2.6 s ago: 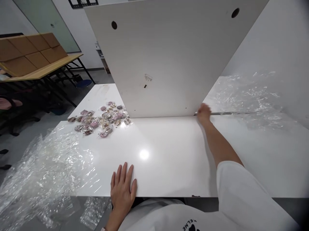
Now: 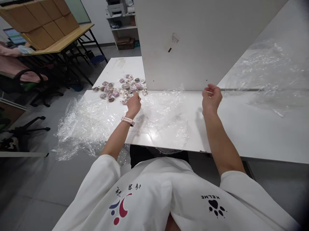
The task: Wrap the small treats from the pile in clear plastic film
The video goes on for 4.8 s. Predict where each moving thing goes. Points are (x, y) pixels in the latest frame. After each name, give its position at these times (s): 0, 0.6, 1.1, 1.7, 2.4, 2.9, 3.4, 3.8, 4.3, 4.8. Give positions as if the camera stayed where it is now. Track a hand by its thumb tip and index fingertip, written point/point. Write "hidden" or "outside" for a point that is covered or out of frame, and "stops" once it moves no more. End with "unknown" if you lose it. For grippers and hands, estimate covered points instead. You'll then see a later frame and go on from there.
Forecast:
clear plastic film sheet: (163, 119) (165, 123) (161, 122) (170, 121) (178, 123) (172, 114) (171, 119) (172, 122) (172, 116) (172, 114)
pair of small pink treats: hidden (125, 99) (126, 99) (172, 124) (174, 132) (174, 132) (171, 119) (172, 124) (172, 116) (170, 114)
left hand: (138, 99)/(139, 99) (133, 102)/(130, 96) (127, 104)/(129, 99) (168, 131)/(173, 121) (155, 134)/(155, 137) (151, 110)/(153, 109) (163, 118)/(165, 117) (164, 124)/(165, 119) (163, 110)/(162, 112) (172, 116)/(163, 109)
right hand: (202, 89)/(202, 85) (202, 124)/(199, 120) (196, 120)/(191, 116) (181, 150)/(175, 142) (202, 131)/(200, 135) (193, 111)/(190, 113) (179, 121)/(175, 120) (181, 122)/(182, 120) (180, 114)/(180, 116) (181, 114)/(179, 115)

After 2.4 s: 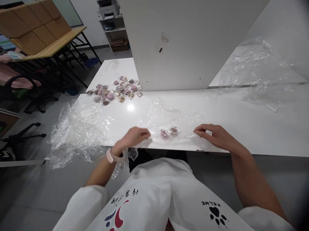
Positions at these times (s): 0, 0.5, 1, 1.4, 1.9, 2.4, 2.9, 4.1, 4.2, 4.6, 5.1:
clear plastic film sheet: (171, 123) (166, 115) (166, 119) (166, 123) (167, 116) (166, 115) (167, 113) (242, 82) (240, 70) (212, 82) (212, 82)
pair of small pink treats: (169, 133) (169, 133) (166, 119) (167, 124) (167, 116) (165, 115) (164, 112) (243, 81) (242, 68) hidden hidden
left hand: (150, 136)/(151, 138) (145, 112)/(147, 110) (159, 119)/(161, 117) (160, 124)/(160, 119) (158, 111)/(157, 112) (167, 116)/(158, 109) (169, 115)/(164, 111) (156, 132)/(154, 124) (155, 133)/(154, 125) stops
right hand: (196, 131)/(195, 134) (188, 110)/(185, 112) (175, 121)/(171, 120) (177, 122)/(177, 119) (175, 114)/(175, 115) (176, 113)/(175, 115) (175, 112)/(173, 114) (237, 83)/(228, 80) (240, 70)/(235, 67) (218, 72)/(215, 76) (215, 116)/(209, 113)

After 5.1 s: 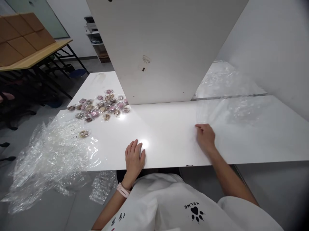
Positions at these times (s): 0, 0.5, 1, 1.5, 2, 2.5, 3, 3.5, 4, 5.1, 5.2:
clear plastic film sheet: (220, 114) (171, 141) (163, 138) (156, 138) (152, 141) (157, 138) (155, 137) (154, 138) (157, 137) (159, 132) (157, 133)
pair of pink and gold treats: hidden hidden hidden hidden hidden hidden (112, 109) (119, 111) hidden (154, 141) (154, 141)
crumpled clear plastic film: (244, 108) (244, 108) (259, 119) (254, 122) (230, 123) stops
left hand: (143, 150)/(143, 145) (144, 142)/(143, 135) (117, 150)/(119, 145) (110, 150)/(111, 154) (109, 147)/(111, 150) (124, 138)/(123, 132) (118, 113)/(116, 105) (121, 116)/(123, 108) (150, 140)/(160, 137) (136, 130)/(136, 128) (135, 129)/(136, 122)
right hand: (200, 129)/(195, 126) (181, 157)/(182, 146) (259, 101)/(264, 94) (216, 112)/(216, 110) (192, 121)/(192, 122) (212, 114)/(202, 107) (172, 129)/(166, 128) (171, 129)/(165, 127) (170, 126)/(164, 124) (178, 124)/(179, 124) (174, 124)/(174, 121)

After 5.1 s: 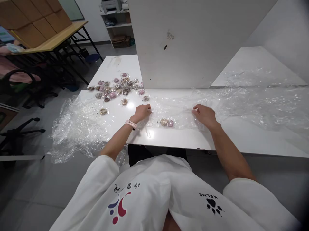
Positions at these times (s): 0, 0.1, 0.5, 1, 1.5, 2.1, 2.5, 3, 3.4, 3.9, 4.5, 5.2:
clear plastic film sheet: (172, 116) (171, 115) (170, 114) (173, 120) (174, 121) (178, 122) (185, 120) (186, 128) (177, 129) (217, 98) (214, 86) (223, 80)
pair of pink and gold treats: (167, 123) (167, 123) (167, 121) (168, 127) (169, 125) (171, 122) (173, 121) (180, 131) (173, 131) (218, 97) hidden hidden
left hand: (150, 112)/(150, 110) (150, 110)/(151, 104) (160, 124)/(163, 119) (161, 128)/(161, 123) (155, 118)/(156, 118) (166, 121)/(163, 114) (180, 124)/(174, 116) (183, 130)/(181, 129) (181, 135)/(177, 134) (159, 131)/(160, 126) (160, 131)/(165, 129) (160, 124)/(161, 124)
right hand: (194, 108)/(194, 109) (190, 108)/(189, 106) (175, 125)/(171, 121) (177, 130)/(176, 124) (182, 122)/(183, 126) (176, 128)/(177, 127) (175, 129)/(173, 126) (192, 125)/(182, 127) (174, 147)/(170, 132) (225, 87)/(221, 88) (212, 81)/(221, 74) (194, 121)/(189, 121)

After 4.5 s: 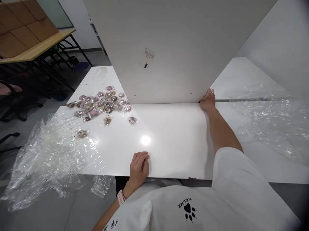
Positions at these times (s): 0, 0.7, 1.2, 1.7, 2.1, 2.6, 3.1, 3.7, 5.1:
clear plastic film sheet: (203, 99) (210, 104) hidden hidden hidden hidden hidden hidden hidden
clear plastic film sheet: hidden (218, 134) (151, 150) (154, 148) (152, 151) (156, 149) (157, 148) (155, 138) (154, 140)
small brown treats: (132, 121) (132, 121) (132, 121) (132, 121) (132, 121) (131, 121) (106, 114) (104, 118) (154, 145)
left hand: (145, 158)/(150, 157) (144, 153)/(146, 150) (141, 153)/(140, 145) (121, 159)/(112, 148) (126, 154)/(121, 141) (129, 125)/(129, 123) (113, 119)/(111, 114) (107, 125)/(106, 117) (131, 135)/(133, 135)
right hand: (201, 95)/(209, 87) (182, 148)/(177, 147) (179, 149)/(182, 145) (207, 152)/(208, 153) (187, 155)/(185, 147) (182, 149)/(183, 145) (165, 147)/(165, 137) (168, 133)/(172, 123) (176, 136)/(176, 136)

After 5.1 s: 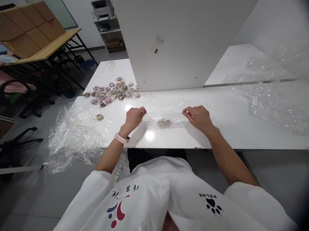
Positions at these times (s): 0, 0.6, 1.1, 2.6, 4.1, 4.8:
clear plastic film sheet: (165, 114) (173, 112) (172, 122) (169, 120) (212, 77) (208, 81)
small brown treats: (164, 122) (164, 114) (164, 123) (162, 117) (212, 78) hidden
crumpled clear plastic film: (275, 106) (275, 106) (275, 106) (275, 106) (275, 106) (277, 70)
left hand: (144, 112)/(145, 113) (156, 115)/(159, 111) (155, 119)/(156, 118) (158, 113)/(160, 109) (149, 134)/(150, 129) (149, 134)/(149, 129)
right hand: (184, 111)/(184, 113) (171, 117)/(168, 112) (172, 122)/(175, 123) (165, 126)/(167, 124) (211, 67)/(210, 70) (228, 105)/(224, 106)

